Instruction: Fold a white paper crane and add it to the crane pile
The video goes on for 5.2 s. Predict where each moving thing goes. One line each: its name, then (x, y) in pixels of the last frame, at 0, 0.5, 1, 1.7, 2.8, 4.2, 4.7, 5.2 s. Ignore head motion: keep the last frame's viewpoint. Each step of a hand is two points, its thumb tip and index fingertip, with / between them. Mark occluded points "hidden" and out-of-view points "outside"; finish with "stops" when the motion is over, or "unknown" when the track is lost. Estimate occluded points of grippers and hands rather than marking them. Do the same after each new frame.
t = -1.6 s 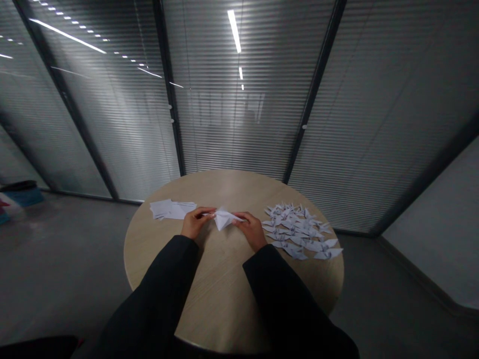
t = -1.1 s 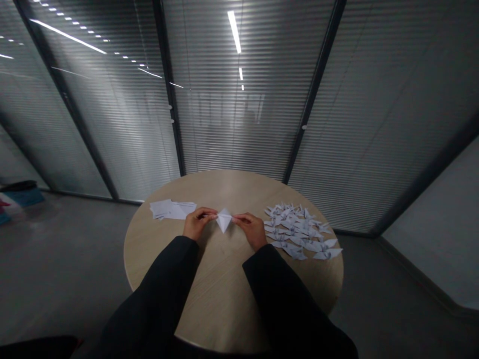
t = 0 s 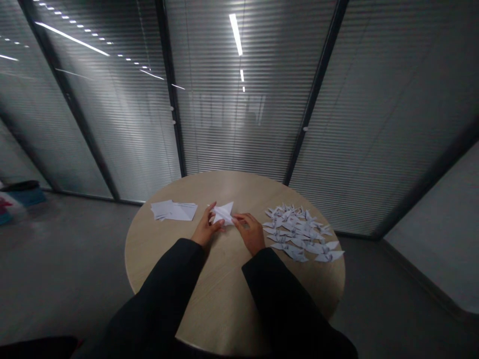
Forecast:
white folded origami paper: (224, 213) (230, 222) (227, 214) (227, 212) (228, 219) stops
left hand: (225, 221)/(215, 203) (226, 229)/(224, 205) (219, 216)/(218, 209) (216, 213)/(215, 205) (219, 215)/(218, 213) (217, 216)/(217, 215) (217, 215)/(216, 215) (221, 217)/(218, 216)

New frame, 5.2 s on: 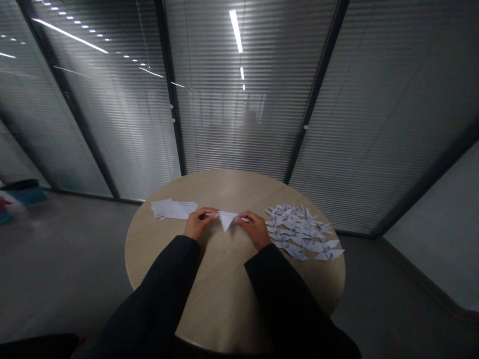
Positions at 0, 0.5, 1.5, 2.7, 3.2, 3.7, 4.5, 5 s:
white folded origami paper: (226, 219) (227, 220) (229, 216) (233, 226) stops
left hand: (220, 216)/(218, 214) (221, 218)/(216, 206) (215, 212)/(213, 210) (227, 223)/(220, 207) (225, 220)/(222, 214) (227, 222)/(225, 219) (225, 223)/(228, 222) (224, 222)/(227, 223)
right hand: (235, 219)/(237, 219) (236, 219)/(238, 218) (241, 216)/(241, 211) (231, 221)/(231, 223) (229, 222)/(226, 222) stops

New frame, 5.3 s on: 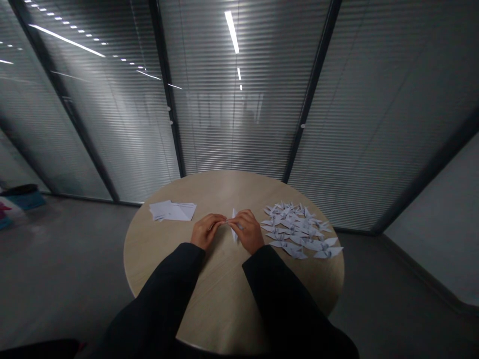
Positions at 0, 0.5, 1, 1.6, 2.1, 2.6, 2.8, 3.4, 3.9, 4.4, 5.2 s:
white folded origami paper: (234, 225) (234, 223) (238, 221) (235, 223) (232, 225) (234, 223) (232, 223) (232, 222) (230, 228) (225, 230) (226, 219)
left hand: (223, 223)/(226, 223) (229, 233)/(224, 205) (225, 228)/(235, 219) (228, 230)/(233, 222) (224, 224)/(226, 218) (223, 222)/(224, 221) (222, 221)/(223, 220) (221, 219)/(223, 220) (219, 218)/(222, 222) (213, 211)/(215, 215) (225, 223)/(220, 209)
right hand: (229, 222)/(226, 224) (240, 213)/(240, 213) (244, 216)/(248, 211) (242, 216)/(244, 215) (225, 225)/(225, 218) (231, 221)/(230, 221) (231, 222)/(230, 222) (231, 221)/(229, 222) (230, 221)/(226, 223) (232, 219)/(228, 215) (235, 218)/(233, 215)

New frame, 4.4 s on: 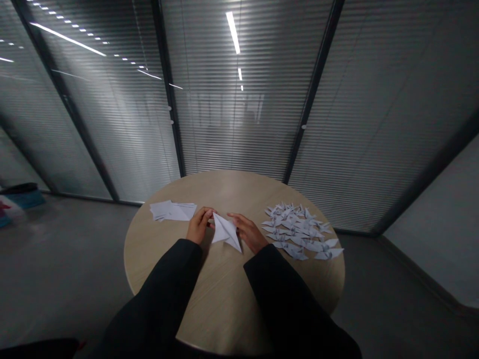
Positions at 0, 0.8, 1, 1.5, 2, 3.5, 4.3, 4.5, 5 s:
white folded origami paper: (225, 230) (226, 219) (225, 220) (225, 223) (221, 225) (228, 217) (225, 225) (225, 225) (226, 228)
left hand: (213, 211)/(215, 214) (225, 222)/(221, 208) (223, 221)/(219, 208) (221, 218)/(218, 206) (221, 216)/(219, 205) (222, 220)/(224, 218) (225, 221)/(224, 219) (226, 222)/(225, 219) (225, 221)/(226, 222)
right hand: (233, 219)/(228, 215) (235, 218)/(234, 215) (235, 217)/(233, 215) (235, 218)/(235, 207) (228, 228)/(228, 218) (233, 220)/(233, 215) (231, 221)/(230, 220) (229, 222)/(230, 221) (228, 224)/(230, 223)

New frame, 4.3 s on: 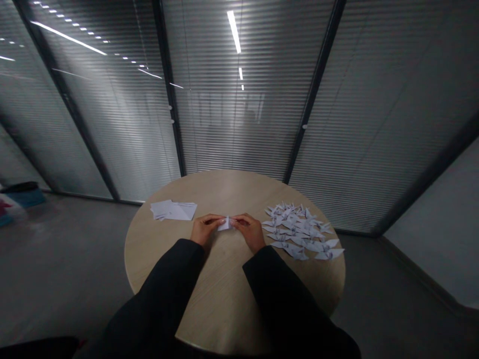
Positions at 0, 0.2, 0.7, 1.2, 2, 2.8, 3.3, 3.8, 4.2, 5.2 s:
left hand: (226, 221)/(224, 219) (226, 221)/(226, 219) (225, 221)/(227, 222) (232, 232)/(230, 218) (226, 220)/(226, 218) (229, 224)/(226, 225) (233, 232)/(229, 230) (232, 229)/(228, 231) (235, 232)/(230, 235) (228, 222)/(226, 218)

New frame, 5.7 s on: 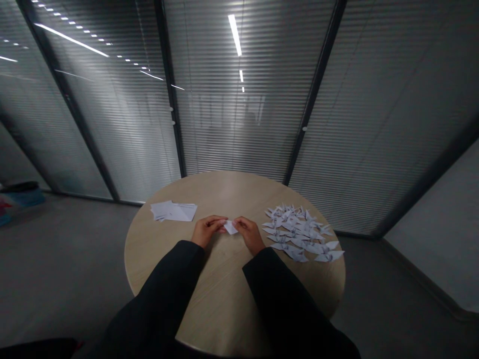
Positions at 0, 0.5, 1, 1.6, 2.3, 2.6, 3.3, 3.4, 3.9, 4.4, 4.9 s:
left hand: (227, 221)/(227, 220) (225, 219)/(226, 221) (226, 221)/(224, 221) (226, 224)/(227, 215) (231, 230)/(227, 216) (233, 229)/(228, 226) (232, 231)/(231, 233) (232, 232)/(231, 234) (232, 229)/(228, 232) (228, 224)/(226, 227) (225, 220)/(223, 230)
right hand: (233, 222)/(232, 227) (233, 222)/(231, 227) (232, 223)/(231, 229) (225, 231)/(226, 236) (229, 226)/(231, 228) (230, 225)/(232, 226) (235, 222)/(232, 221) (235, 222)/(233, 222) (233, 221)/(232, 222) (229, 225)/(229, 226) (227, 226)/(227, 230)

